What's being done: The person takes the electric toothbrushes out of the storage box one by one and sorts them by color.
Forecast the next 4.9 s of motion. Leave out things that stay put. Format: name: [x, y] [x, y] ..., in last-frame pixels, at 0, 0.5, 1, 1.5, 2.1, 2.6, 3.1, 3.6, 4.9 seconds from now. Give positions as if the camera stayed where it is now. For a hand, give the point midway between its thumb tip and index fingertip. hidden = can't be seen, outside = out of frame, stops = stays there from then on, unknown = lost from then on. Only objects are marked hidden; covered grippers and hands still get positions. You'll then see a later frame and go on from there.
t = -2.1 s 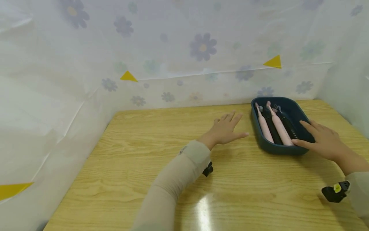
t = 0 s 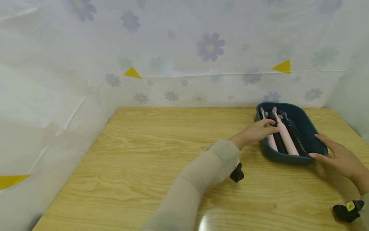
pink electric toothbrush: [283, 131] [283, 131] [283, 131] [283, 131] [283, 131] [283, 131] [283, 131] [282, 129] [281, 112]
left hand: [280, 125] [289, 127] [294, 128] [295, 130] [298, 137] [299, 139] [299, 140] [297, 142] [290, 114]

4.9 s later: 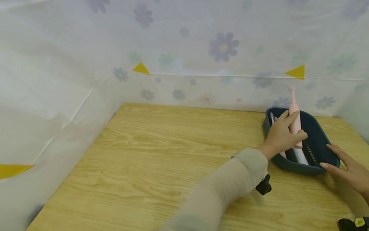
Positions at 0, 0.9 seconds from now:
pink electric toothbrush: [295, 119] [275, 110]
left hand: [304, 121] [277, 112]

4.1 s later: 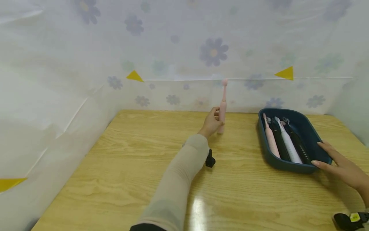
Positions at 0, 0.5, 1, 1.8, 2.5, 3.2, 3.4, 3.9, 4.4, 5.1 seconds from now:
left hand: [225, 115] [225, 115] [224, 115] [224, 114] [221, 114] [225, 116] [231, 118] [241, 118] [258, 127] [273, 131]

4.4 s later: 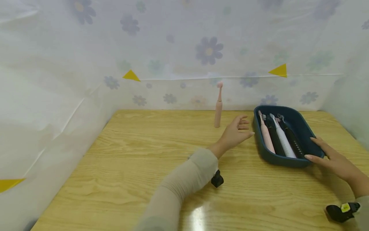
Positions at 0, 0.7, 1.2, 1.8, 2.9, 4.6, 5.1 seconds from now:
pink electric toothbrush: [265, 132] [265, 132] [265, 132] [265, 132] [265, 132] hidden [275, 123]
left hand: [253, 123] [268, 126] [278, 127] [287, 128] [285, 130] unknown

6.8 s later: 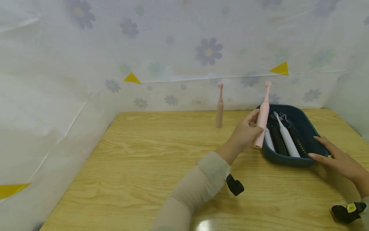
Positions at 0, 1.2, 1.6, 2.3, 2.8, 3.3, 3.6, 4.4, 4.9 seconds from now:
pink electric toothbrush: hidden [237, 110] [223, 110] [204, 106] stops

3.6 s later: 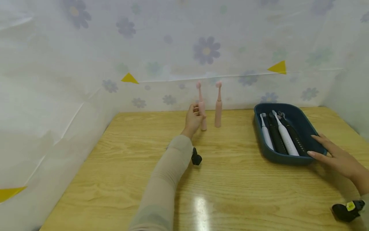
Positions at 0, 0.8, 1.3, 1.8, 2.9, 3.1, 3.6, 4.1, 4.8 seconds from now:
left hand: [204, 111] [205, 110] [205, 109] [205, 109] [208, 114] [213, 115] [233, 118] [250, 123] [269, 125]

